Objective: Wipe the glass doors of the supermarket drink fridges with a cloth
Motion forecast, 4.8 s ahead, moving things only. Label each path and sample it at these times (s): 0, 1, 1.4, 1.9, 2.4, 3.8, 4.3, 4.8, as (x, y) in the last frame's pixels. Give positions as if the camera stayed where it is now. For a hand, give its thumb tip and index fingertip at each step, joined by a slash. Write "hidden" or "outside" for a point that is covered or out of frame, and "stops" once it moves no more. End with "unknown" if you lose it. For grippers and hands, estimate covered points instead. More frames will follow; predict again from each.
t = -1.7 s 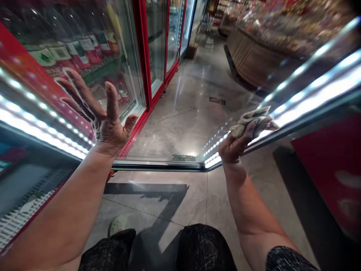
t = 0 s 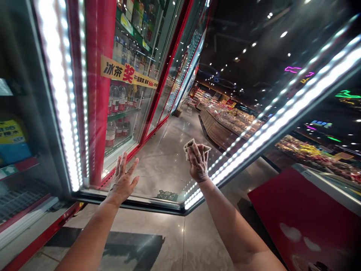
beige cleaning cloth: (196, 151) (168, 144) (152, 144) (139, 143) (123, 137) (97, 134) (124, 149) (154, 156)
glass fridge door with LED strips: (166, 105) (166, 112) (167, 113) (168, 116) (168, 119) hidden (167, 123) (165, 116)
left hand: (136, 174)/(138, 159) (134, 173)/(133, 157) (128, 172)/(124, 156) (126, 174)/(124, 158) (126, 176)/(124, 159) unknown
right hand: (192, 156)/(187, 147) (167, 152)/(155, 144) (153, 152)/(140, 143) (136, 153)/(124, 144) (119, 147)/(104, 139) (91, 148)/(82, 142) (121, 159)/(111, 153) (151, 165)/(141, 158)

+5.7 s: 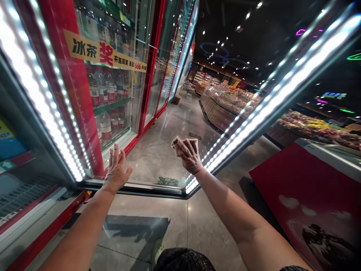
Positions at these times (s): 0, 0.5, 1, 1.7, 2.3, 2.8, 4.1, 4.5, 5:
beige cleaning cloth: (184, 145) (208, 145) (223, 154) (211, 161) (205, 155) (196, 158) (168, 156) (155, 151) (143, 151)
glass fridge door with LED strips: (152, 98) (155, 97) (157, 103) (163, 106) (163, 107) (163, 108) (158, 109) (155, 107) (153, 102)
right hand: (184, 151)/(174, 145) (204, 151)/(200, 142) (218, 162)/(216, 151) (204, 166)/(213, 159) (194, 158)/(207, 152) (186, 161)/(197, 155) (164, 163)/(164, 151) (153, 160)/(149, 147) (142, 159)/(133, 148)

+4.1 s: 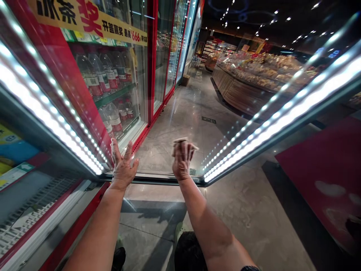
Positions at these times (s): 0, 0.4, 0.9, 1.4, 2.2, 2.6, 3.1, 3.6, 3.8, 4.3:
beige cleaning cloth: (184, 148) (169, 142) (154, 143) (148, 133) (123, 142) (117, 141) (105, 151) (122, 153) (133, 142) (160, 146)
glass fridge door with LED strips: (166, 90) (164, 88) (160, 81) (155, 74) (158, 80) (156, 86) (160, 94) (161, 90) (165, 91) (174, 87)
left hand: (137, 157)/(131, 140) (136, 157)/(126, 139) (128, 154)/(126, 140) (123, 152)/(120, 138) (100, 144)/(87, 125) (95, 109)/(96, 89) (97, 110)/(93, 87) (108, 116)/(95, 87) (115, 122)/(94, 84) (120, 129)/(96, 85)
right hand: (180, 155)/(178, 142) (167, 152)/(161, 138) (155, 152)/(143, 140) (147, 142)/(133, 130) (122, 150)/(106, 141) (108, 152)/(95, 142) (93, 158)/(84, 153) (117, 159)/(105, 153) (130, 155)/(118, 147) (156, 158)/(146, 151)

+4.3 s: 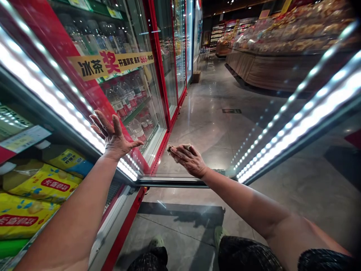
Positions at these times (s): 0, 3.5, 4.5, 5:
beige cleaning cloth: (182, 151) hidden (202, 173) (191, 176)
glass fridge door with LED strips: (183, 94) (183, 108) (184, 118) (180, 118)
left hand: (145, 142)/(122, 111) (152, 156)/(130, 144) (150, 161)/(133, 151) (150, 161)/(135, 149)

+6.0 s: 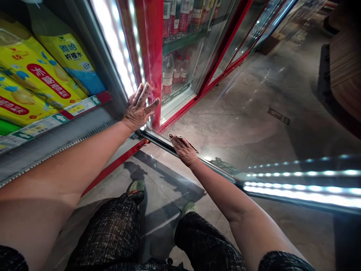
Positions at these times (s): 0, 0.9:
beige cleaning cloth: (183, 143) (164, 137)
glass fridge door with LED strips: (237, 87) (223, 93)
left hand: (150, 113)/(159, 101) (147, 105)/(158, 103)
right hand: (176, 147)/(169, 137) (157, 141)/(152, 134)

